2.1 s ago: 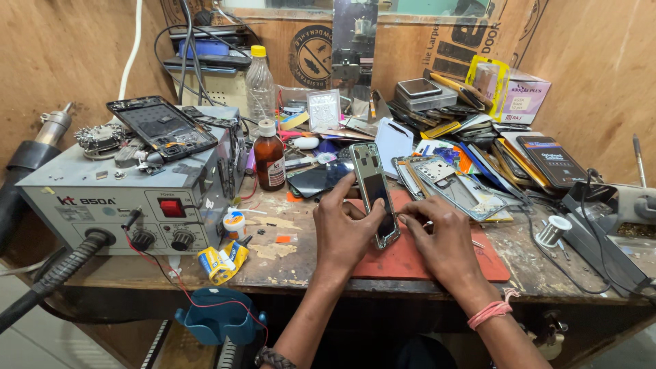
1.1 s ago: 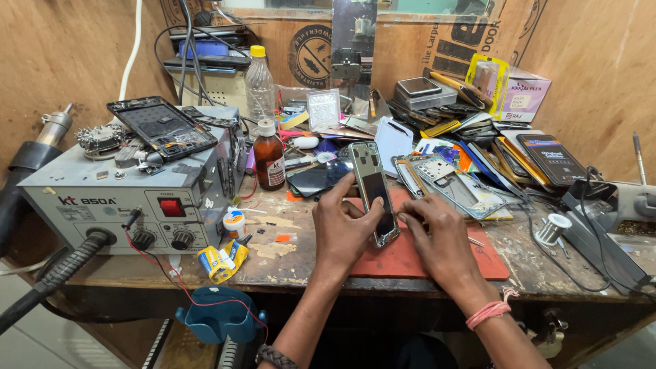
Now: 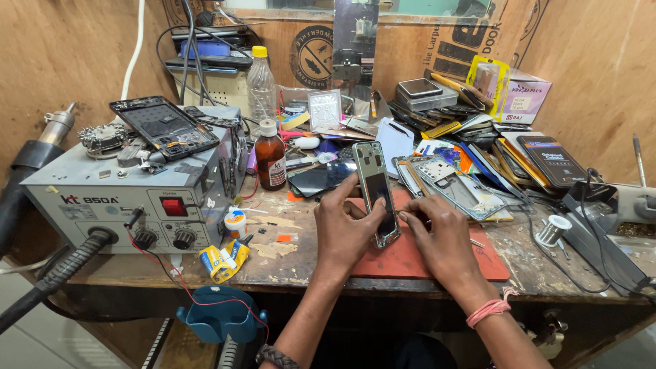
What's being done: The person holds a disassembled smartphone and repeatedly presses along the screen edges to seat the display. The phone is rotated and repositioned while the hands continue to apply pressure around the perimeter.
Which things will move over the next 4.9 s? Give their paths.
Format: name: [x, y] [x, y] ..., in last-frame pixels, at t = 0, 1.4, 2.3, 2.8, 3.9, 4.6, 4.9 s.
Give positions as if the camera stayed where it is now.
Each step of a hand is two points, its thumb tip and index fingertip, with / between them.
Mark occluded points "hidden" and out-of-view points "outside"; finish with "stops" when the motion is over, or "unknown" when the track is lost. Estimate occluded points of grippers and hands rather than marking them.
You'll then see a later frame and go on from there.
left hand: [381, 200]/[370, 169] [378, 201]/[363, 169] [381, 200]/[367, 167] [379, 201]/[364, 167] [379, 200]/[364, 169] [391, 216]/[373, 165] [392, 216]/[374, 167]
right hand: [402, 216]/[408, 209] [406, 231]/[409, 224] [405, 233]/[411, 227] [404, 234]/[412, 230] [408, 230]/[414, 226] [407, 238]/[410, 230] [405, 237]/[409, 230]

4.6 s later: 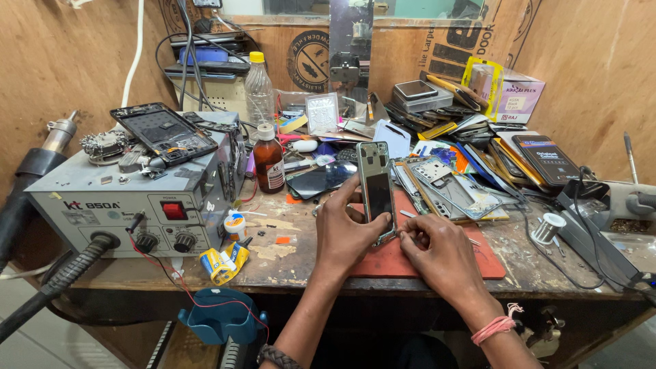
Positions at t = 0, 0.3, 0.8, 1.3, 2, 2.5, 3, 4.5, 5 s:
left hand: [386, 217]/[368, 167] [387, 218]/[369, 169] [385, 216]/[367, 167] [385, 216]/[366, 170] [381, 214]/[362, 174] [379, 212]/[361, 176] [381, 214]/[363, 175] [377, 209]/[360, 176] [379, 211]/[370, 186]
right hand: [403, 239]/[406, 231] [401, 238]/[405, 231] [404, 234]/[409, 228] [402, 235]/[404, 227] [404, 232]/[402, 225] [414, 225]/[410, 221] [407, 229]/[405, 219] [401, 234]/[400, 227] [400, 234]/[405, 224]

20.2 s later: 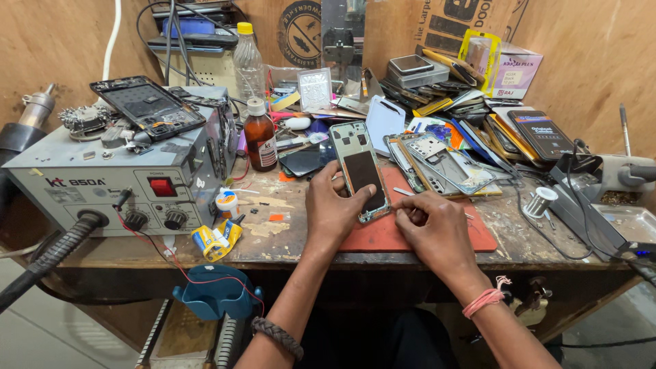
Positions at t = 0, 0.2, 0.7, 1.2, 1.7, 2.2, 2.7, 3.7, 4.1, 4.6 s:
disassembled smartphone with pale green frame: [360, 171] [360, 171] [360, 171] [359, 172] [360, 173] [360, 172] [364, 188] stops
left hand: [372, 188]/[359, 172] [373, 188]/[359, 171] [373, 188]/[359, 173] [372, 188]/[360, 172] [372, 190]/[359, 175] [372, 189]/[359, 171] [370, 190]/[338, 168] [390, 219]/[384, 211] [394, 222]/[385, 215] [394, 211]/[384, 210]
right hand: [399, 212]/[398, 204] [398, 215]/[395, 206] [396, 215]/[393, 207] [397, 215]/[395, 206] [397, 215]/[393, 207] [398, 214]/[396, 204] [408, 203]/[409, 199] [431, 189]/[435, 180] [436, 186]/[439, 179] [498, 180]/[497, 169]

